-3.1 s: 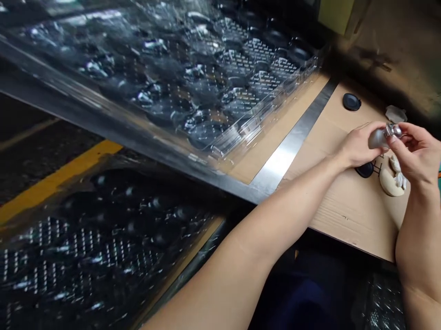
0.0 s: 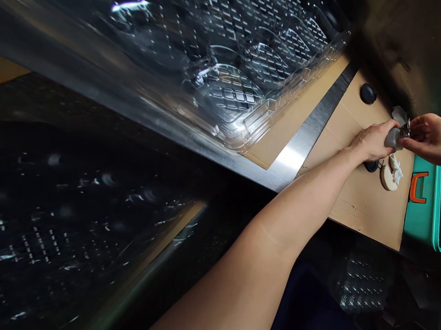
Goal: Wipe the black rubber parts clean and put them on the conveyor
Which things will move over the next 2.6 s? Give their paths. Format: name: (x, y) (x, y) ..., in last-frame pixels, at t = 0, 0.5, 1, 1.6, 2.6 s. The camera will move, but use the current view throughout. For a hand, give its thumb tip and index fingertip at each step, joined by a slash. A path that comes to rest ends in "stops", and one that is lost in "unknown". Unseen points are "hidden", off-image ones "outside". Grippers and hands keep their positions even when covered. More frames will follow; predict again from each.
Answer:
small translucent dispenser bottle: (393, 138) (390, 140) (400, 141) (420, 204) (397, 215)
metal pump cap with tube: hidden hidden (421, 133) outside (435, 258)
left hand: (391, 147)/(403, 129) (377, 152)/(391, 133) (397, 153)/(401, 135) (417, 220)/(422, 197) (395, 228)/(397, 207)

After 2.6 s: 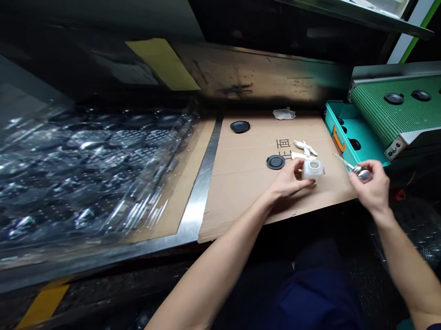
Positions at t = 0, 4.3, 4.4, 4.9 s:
small translucent dispenser bottle: (312, 171) (291, 165) (291, 165) (304, 171)
metal pump cap with tube: (362, 173) hidden (341, 172) (341, 172)
large squeeze bottle with bent spout: hidden (370, 227) (372, 218) (386, 193)
left hand: (315, 182)/(311, 165) (368, 236)/(358, 177) (324, 184)/(303, 151) (312, 181)/(306, 164)
right hand: (351, 172)/(361, 164) (357, 236)/(361, 209) (360, 227)/(371, 201) (381, 213)/(389, 178)

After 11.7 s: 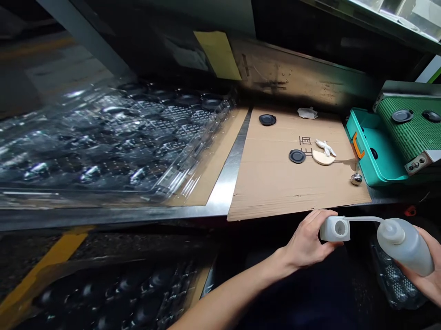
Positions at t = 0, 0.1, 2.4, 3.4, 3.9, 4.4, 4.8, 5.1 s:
small translucent dispenser bottle: (335, 229) (338, 228) (327, 174) stops
large squeeze bottle with bent spout: hidden (402, 245) (386, 251) hidden hidden hidden hidden hidden

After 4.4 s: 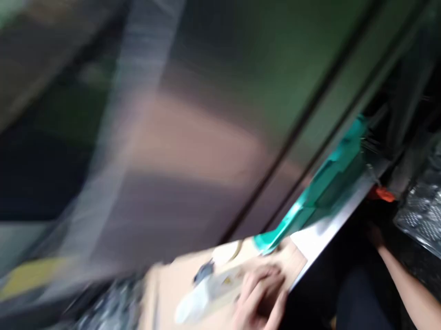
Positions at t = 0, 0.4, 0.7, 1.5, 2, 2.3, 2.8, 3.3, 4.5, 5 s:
small translucent dispenser bottle: (196, 301) (196, 301) (196, 301) (182, 309) (177, 313) (174, 317) (175, 319) (172, 321) (173, 329) (174, 326)
metal pump cap with tube: (246, 275) (246, 275) (248, 271) hidden outside outside outside outside hidden outside
left hand: (285, 291)/(288, 281) outside outside outside/(178, 297) outside/(177, 299) outside/(177, 301) outside/(177, 299) outside/(176, 298) outside/(183, 296) outside/(187, 296)
right hand: (363, 219)/(363, 224) (337, 310)/(334, 295) (250, 280)/(256, 245) outside outside outside outside outside unknown

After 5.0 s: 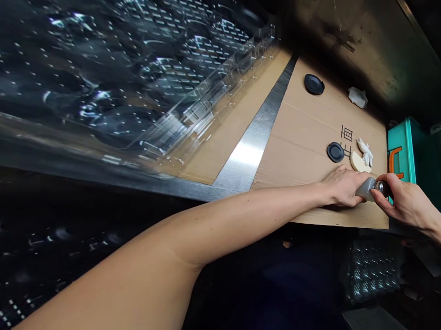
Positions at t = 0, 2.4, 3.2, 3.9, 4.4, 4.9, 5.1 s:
small translucent dispenser bottle: (366, 189) (376, 192) (381, 121) (389, 123) stops
metal pump cap with tube: (381, 189) (386, 182) (388, 115) (397, 115) stops
round cream sponge with white cloth: (361, 159) (361, 159) (361, 159) (367, 156) (369, 151) (370, 145) (370, 143)
round black rubber part: outside outside outside outside outside outside (359, 117)
left hand: (365, 199)/(369, 183) (360, 201)/(362, 171) (358, 217)/(361, 206) (361, 215)/(365, 206) outside outside (367, 114)/(356, 107)
right hand: (372, 192)/(377, 186) (373, 196)/(373, 178) (378, 123)/(389, 119) (361, 163)/(360, 154) unknown

